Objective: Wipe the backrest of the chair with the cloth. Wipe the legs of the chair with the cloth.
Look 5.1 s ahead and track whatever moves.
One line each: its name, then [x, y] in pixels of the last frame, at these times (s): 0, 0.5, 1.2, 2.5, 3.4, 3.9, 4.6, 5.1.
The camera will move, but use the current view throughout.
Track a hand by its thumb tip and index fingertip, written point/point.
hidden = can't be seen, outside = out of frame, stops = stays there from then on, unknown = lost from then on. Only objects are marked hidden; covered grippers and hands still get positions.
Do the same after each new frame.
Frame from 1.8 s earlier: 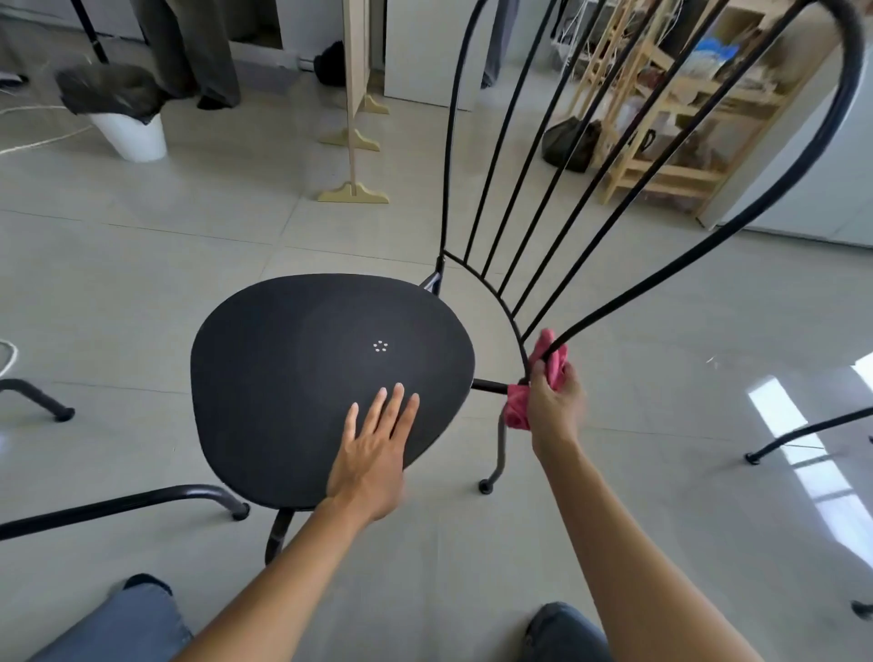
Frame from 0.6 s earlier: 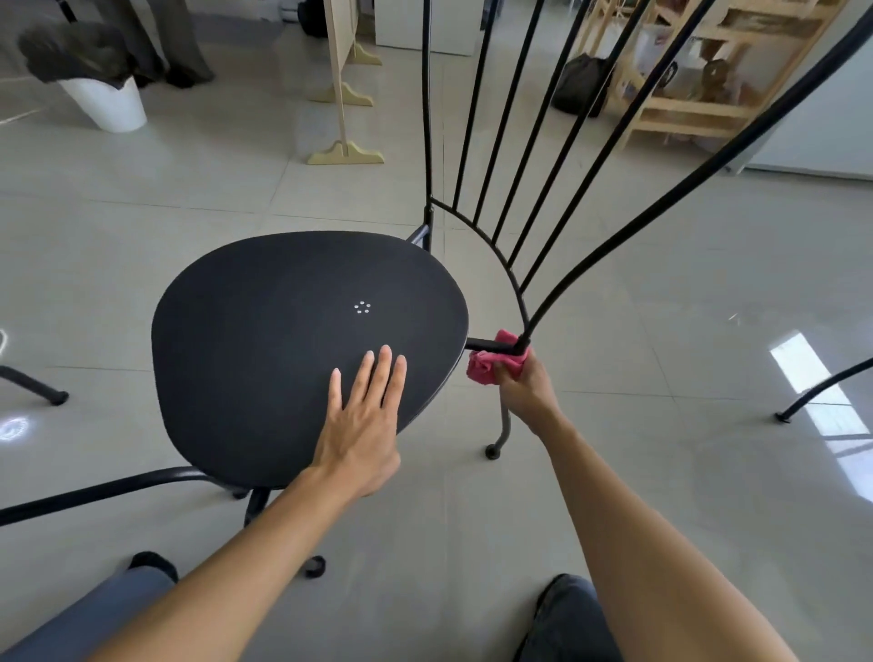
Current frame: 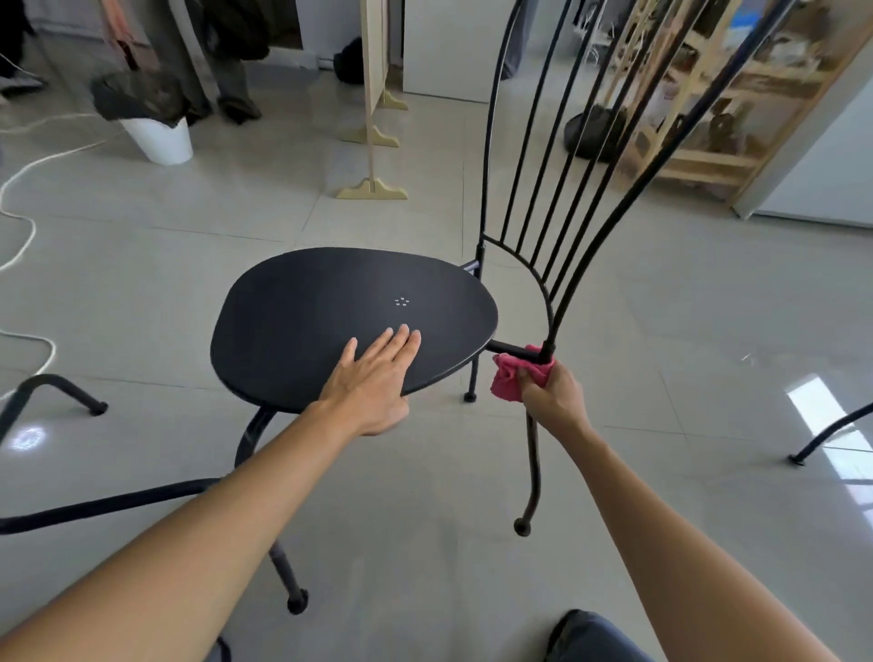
pink cloth: [516, 375] [498, 292] [499, 344] [498, 287] [514, 459] [516, 436] [505, 295] [509, 393]
black metal chair: [416, 321] [414, 248] [411, 244] [411, 247] [412, 257] stops
left hand: [396, 388]/[415, 325] [385, 276]/[407, 244] [389, 261]/[407, 234] [385, 265]/[405, 237] [386, 274]/[402, 258] [389, 272]/[407, 246] [389, 275]/[407, 243] [404, 299]/[401, 250]
right hand: [517, 371]/[510, 361] [506, 269]/[506, 284] [506, 327]/[509, 337] [501, 270]/[507, 272] [517, 454]/[520, 445] [521, 421]/[524, 419] [512, 270]/[513, 270] [511, 375]/[517, 380]

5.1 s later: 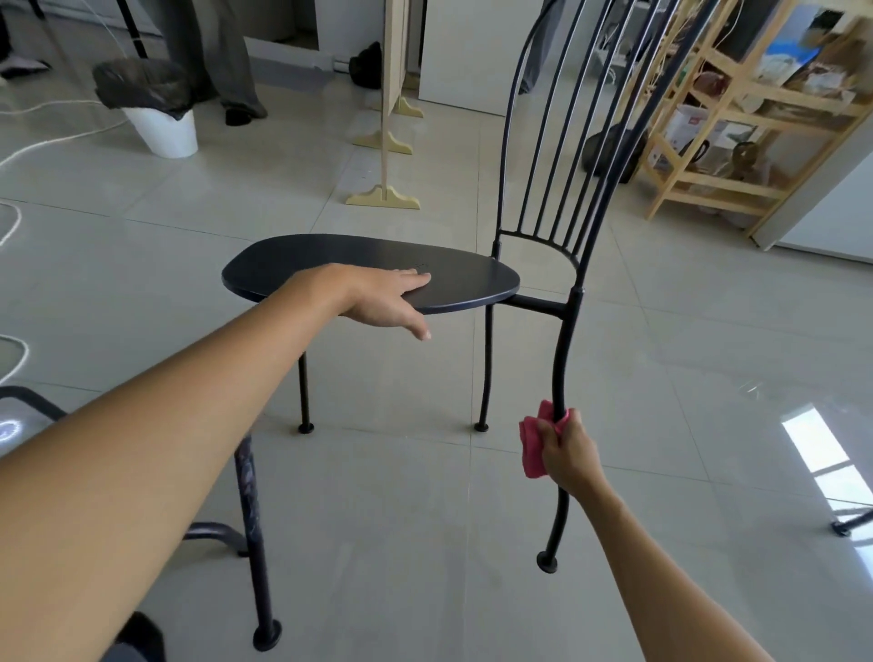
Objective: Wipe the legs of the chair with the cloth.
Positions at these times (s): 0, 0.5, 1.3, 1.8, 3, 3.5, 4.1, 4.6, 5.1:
pink cloth: [539, 441] [553, 436] [574, 429] [468, 449] [273, 514] [300, 661] [280, 547] [286, 445] outside
black metal chair: [436, 280] [423, 292] [421, 307] [418, 317] [400, 305] [402, 312] [407, 330] [409, 333] [412, 322]
left hand: [431, 335]/[428, 273] [280, 287]/[302, 283] [237, 332]/[308, 294] [231, 349]/[309, 300] [231, 334]/[312, 295] [227, 334]/[309, 297] [232, 362]/[311, 312] [236, 368]/[312, 316] [247, 346]/[315, 311]
right hand: [542, 420]/[548, 427] [555, 421]/[556, 418] [578, 409]/[583, 418] [490, 419]/[463, 410] [266, 475]/[288, 487] [294, 638]/[307, 611] [269, 505]/[287, 505] [296, 388]/[277, 419] [308, 636]/[311, 623]

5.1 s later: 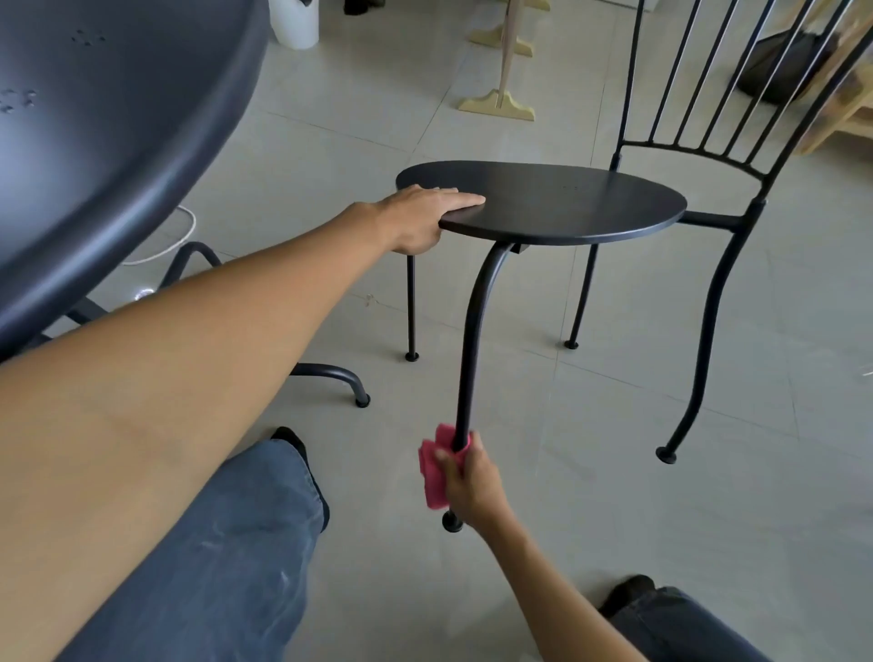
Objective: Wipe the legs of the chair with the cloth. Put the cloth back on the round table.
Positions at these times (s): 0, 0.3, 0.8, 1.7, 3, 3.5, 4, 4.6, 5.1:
pink cloth: [439, 467] [435, 512] [458, 377] [455, 433] [466, 511] [454, 448] hidden hidden hidden
black metal chair: [581, 207] [579, 207] [581, 210] [603, 293] [600, 332] stops
left hand: [419, 219]/[476, 196] [417, 214]/[476, 193] [415, 222]/[483, 197] [424, 291]/[420, 291] [397, 411]/[395, 405] [406, 420]/[385, 260] unknown
right hand: [441, 451]/[444, 443] [445, 499]/[440, 492] [456, 338]/[457, 347] [465, 381]/[458, 402] [483, 499]/[459, 477] [466, 406]/[418, 401] unknown

